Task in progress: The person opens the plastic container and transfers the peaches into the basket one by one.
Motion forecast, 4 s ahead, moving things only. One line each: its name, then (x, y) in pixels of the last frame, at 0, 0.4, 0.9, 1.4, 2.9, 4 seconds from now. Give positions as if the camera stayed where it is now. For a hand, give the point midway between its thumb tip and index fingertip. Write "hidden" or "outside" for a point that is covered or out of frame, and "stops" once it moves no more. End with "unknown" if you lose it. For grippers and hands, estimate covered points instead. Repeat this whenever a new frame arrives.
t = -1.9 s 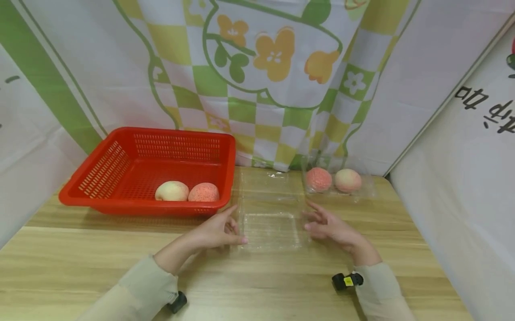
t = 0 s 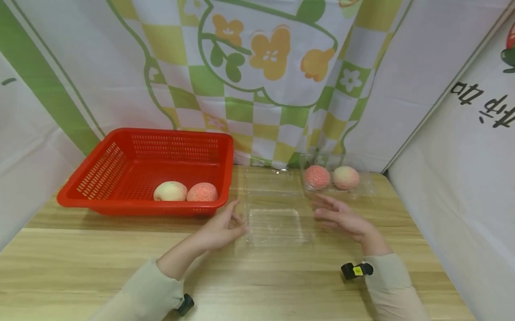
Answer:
large clear plastic clamshell container: (336, 177) (336, 177) (336, 177) (336, 177) (346, 188) (327, 190)
pink peach: (316, 177) (316, 177) (316, 177) (316, 177) (330, 182) (305, 180)
pale yellow peach with pink blush: (345, 178) (345, 178) (345, 178) (345, 178) (359, 186) (345, 185)
left hand: (238, 210) (252, 206) (288, 173) (300, 173) (312, 196) (279, 201)
right hand: (308, 202) (328, 192) (358, 169) (364, 169) (368, 198) (359, 202)

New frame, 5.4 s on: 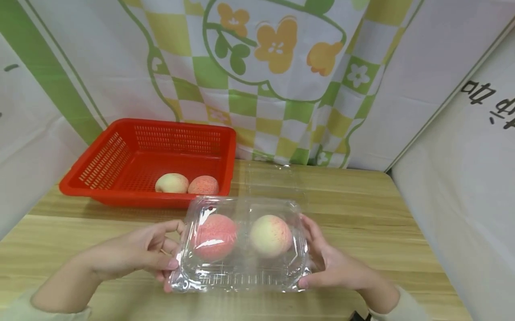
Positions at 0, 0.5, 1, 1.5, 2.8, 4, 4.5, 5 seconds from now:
large clear plastic clamshell container: (242, 245) (219, 267) (220, 272) (228, 264) (240, 250) stops
pink peach: (216, 237) (192, 258) (195, 262) (206, 252) (217, 237) stops
pale yellow peach with pink blush: (270, 236) (251, 256) (249, 259) (255, 251) (262, 240) (266, 236) stops
left hand: (179, 251) (154, 269) (162, 273) (170, 270) (181, 262) stops
right hand: (290, 241) (271, 261) (267, 266) (272, 261) (278, 246) (223, 267) (203, 264) (207, 261)

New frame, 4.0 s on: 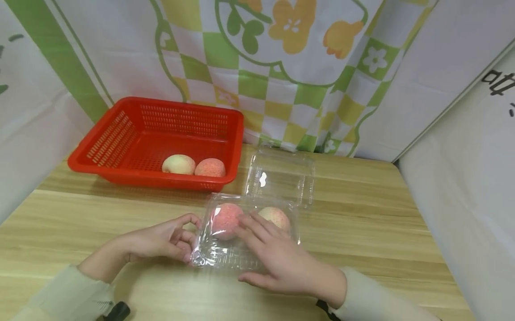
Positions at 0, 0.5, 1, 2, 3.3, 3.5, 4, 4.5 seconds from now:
left hand: (190, 244) (191, 244) (191, 244) (194, 243) (195, 243) (199, 248) (198, 243) (201, 244)
right hand: (230, 250) (210, 246) (213, 244) (210, 239) (210, 237) (209, 237) (213, 239) (251, 247)

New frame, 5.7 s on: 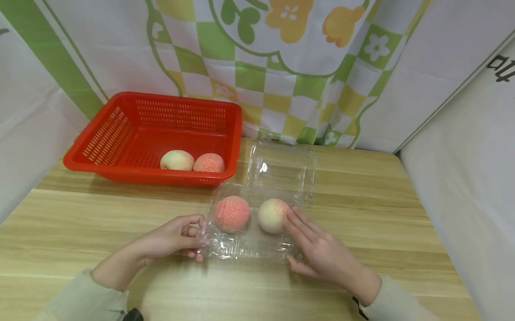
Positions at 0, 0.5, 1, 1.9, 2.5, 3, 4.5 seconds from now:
large clear plastic clamshell container: (253, 224) (254, 225) (256, 228) (255, 227) (264, 224) (270, 216) (276, 208)
left hand: (200, 238) (202, 241) (204, 246) (202, 244) (212, 244) (216, 243) (221, 242)
right hand: (279, 235) (279, 236) (279, 234) (285, 220) (300, 197) (311, 165) (331, 143)

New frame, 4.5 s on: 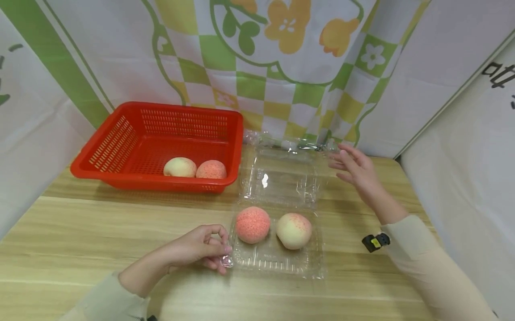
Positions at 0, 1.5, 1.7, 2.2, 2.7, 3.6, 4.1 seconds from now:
left hand: (223, 247) (240, 208) (246, 209) (254, 214) (254, 220) (254, 226) (255, 224)
right hand: (330, 148) (312, 223) stops

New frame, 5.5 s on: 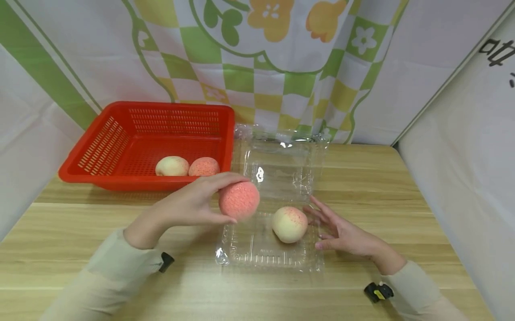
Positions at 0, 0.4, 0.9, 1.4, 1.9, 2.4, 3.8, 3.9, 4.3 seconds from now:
pink peach: (239, 200) (227, 184) (200, 165) (171, 155) (148, 149) (140, 153) (139, 161) stops
left hand: (236, 201) (223, 185) (197, 167) (171, 156) (148, 150) (140, 152) (141, 158) (139, 158) (137, 161)

